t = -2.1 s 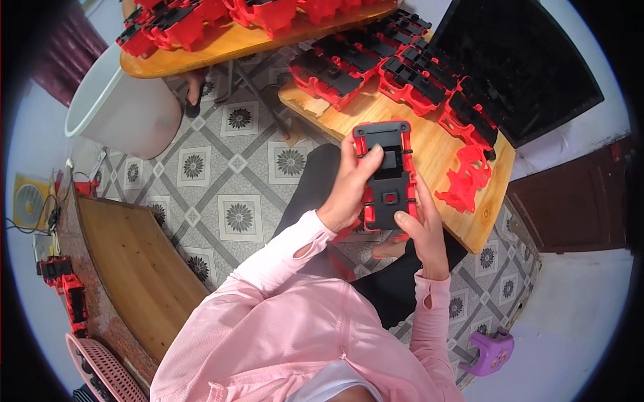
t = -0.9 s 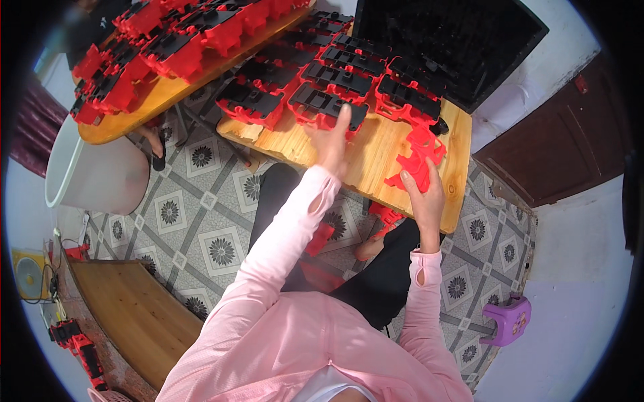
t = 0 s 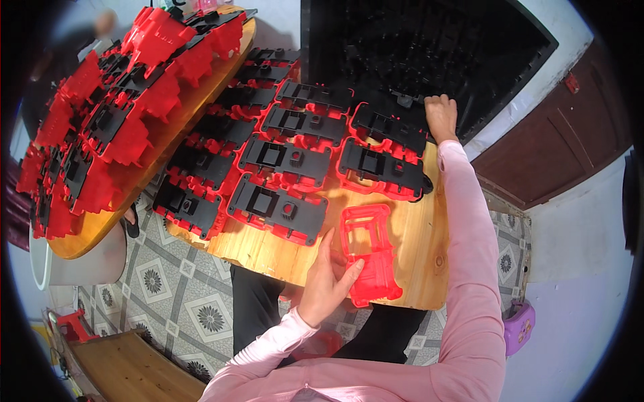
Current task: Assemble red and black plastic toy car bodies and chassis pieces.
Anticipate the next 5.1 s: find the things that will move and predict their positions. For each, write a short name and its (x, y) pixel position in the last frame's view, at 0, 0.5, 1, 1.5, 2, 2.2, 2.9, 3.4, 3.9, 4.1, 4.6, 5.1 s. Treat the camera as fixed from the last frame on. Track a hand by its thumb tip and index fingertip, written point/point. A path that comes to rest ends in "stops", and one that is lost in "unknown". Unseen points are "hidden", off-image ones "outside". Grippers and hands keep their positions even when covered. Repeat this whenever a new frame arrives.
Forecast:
red toy car body: (369, 254) (364, 251) (364, 251) (364, 251) (354, 254) (353, 249) (344, 321) (296, 312) (214, 334) (222, 350) (275, 339) (325, 292)
black toy car chassis: hidden (432, 290) (355, 374) (371, 304) (361, 266) (362, 258) (338, 361) (290, 369) (213, 384) (210, 391) (259, 376) (313, 314)
left hand: (360, 265)/(328, 230) (323, 315)/(350, 294) (354, 365)/(358, 334) (322, 259)/(328, 235) (337, 247)/(336, 229) (359, 240)/(335, 216) (330, 312)/(326, 280) (325, 385)/(238, 308) (250, 388)/(166, 325) (191, 375)/(159, 326) (233, 334)/(234, 316) (325, 319)/(256, 289)
right hand: (429, 106)/(430, 102) (448, 265)/(453, 252) (380, 356)/(373, 353) (385, 282)/(400, 274) (371, 253)/(386, 247) (372, 254)/(384, 241) (353, 330)/(368, 271) (324, 359)/(323, 308) (254, 391)/(240, 309) (253, 390)/(234, 324) (297, 379)/(300, 319) (349, 300)/(353, 275)

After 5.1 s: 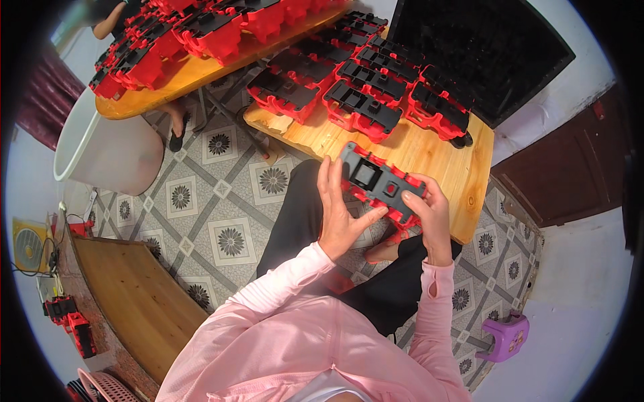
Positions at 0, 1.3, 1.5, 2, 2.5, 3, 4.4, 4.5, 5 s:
red toy car body: (380, 191) (425, 144) stops
black toy car chassis: (381, 183) (435, 130) stops
stack of red toy car bodies: hidden hidden (450, 213) (450, 213) (444, 212) (443, 218) (490, 243) (505, 246) (417, 266)
left hand: (382, 205)/(334, 157) (391, 231)/(395, 224) (422, 208)/(426, 204) (425, 205)/(428, 200) (432, 206)/(428, 202) (428, 207)/(428, 201) (430, 205)/(434, 200) (436, 207)/(437, 199) (362, 196)/(388, 187)
right hand: (406, 192)/(410, 175) (485, 250)/(479, 247) (463, 248)/(459, 246) (436, 224)/(452, 216) (432, 233)/(447, 207) (430, 238)/(446, 214) (489, 260)/(508, 237) (506, 263)/(525, 240) (446, 275)/(441, 228)

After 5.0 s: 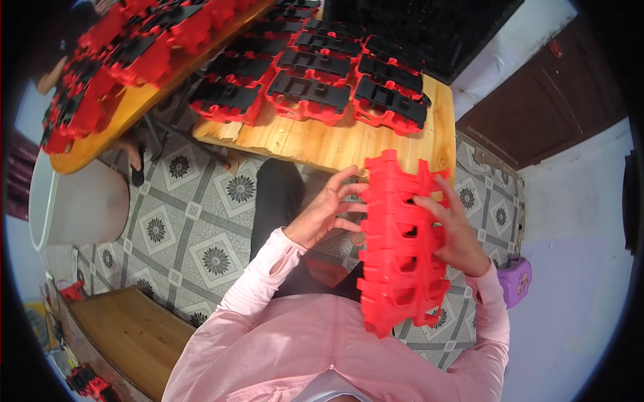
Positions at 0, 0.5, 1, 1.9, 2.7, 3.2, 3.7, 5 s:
stack of red toy car bodies: (404, 243) (417, 219) (375, 225) (344, 264) stops
red toy car body: hidden hidden hidden (456, 217) (363, 206) (360, 211) (348, 208) (343, 201)
black toy car chassis: hidden hidden hidden hidden hidden (470, 118) (427, 162) (363, 202)
left hand: (329, 187)/(355, 169) (347, 263)/(357, 225) (319, 222)/(321, 192) (377, 223)/(404, 204) (338, 182)/(363, 165) (340, 179)/(356, 169) (325, 184)/(340, 173) (351, 184)/(331, 149)
right hand: (437, 244)/(420, 199) (439, 228)/(444, 182) (420, 251)/(432, 214) (463, 245)/(470, 230) (434, 65)/(437, 57) (471, 149)/(475, 149) (418, 187)/(425, 170) (365, 240)/(369, 217)

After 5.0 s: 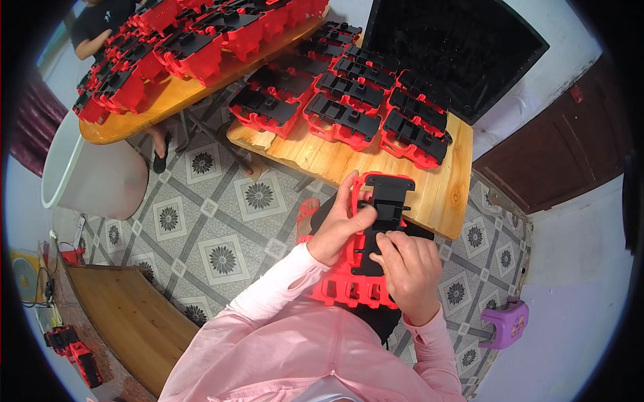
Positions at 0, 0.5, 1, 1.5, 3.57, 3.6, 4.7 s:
red toy car body: (360, 221) (376, 214) (353, 218) (400, 189) (402, 179) stops
black toy car chassis: (382, 221) (379, 215) (354, 218) (403, 177) (407, 166) stops
red toy car body: hidden hidden hidden hidden (389, 245) (386, 243) (360, 241)
left hand: (372, 205)/(357, 172) (368, 192)/(357, 161) (347, 217)/(326, 185) (394, 200)/(404, 192) (372, 235)/(393, 209) (366, 234)/(391, 210) (333, 207)/(382, 222)
right hand: (376, 258)/(384, 237) (400, 190)/(408, 155) (383, 244)/(387, 207) (437, 181)/(425, 184) (445, 239)/(438, 221) (458, 209)/(450, 193) (485, 231)/(483, 226)

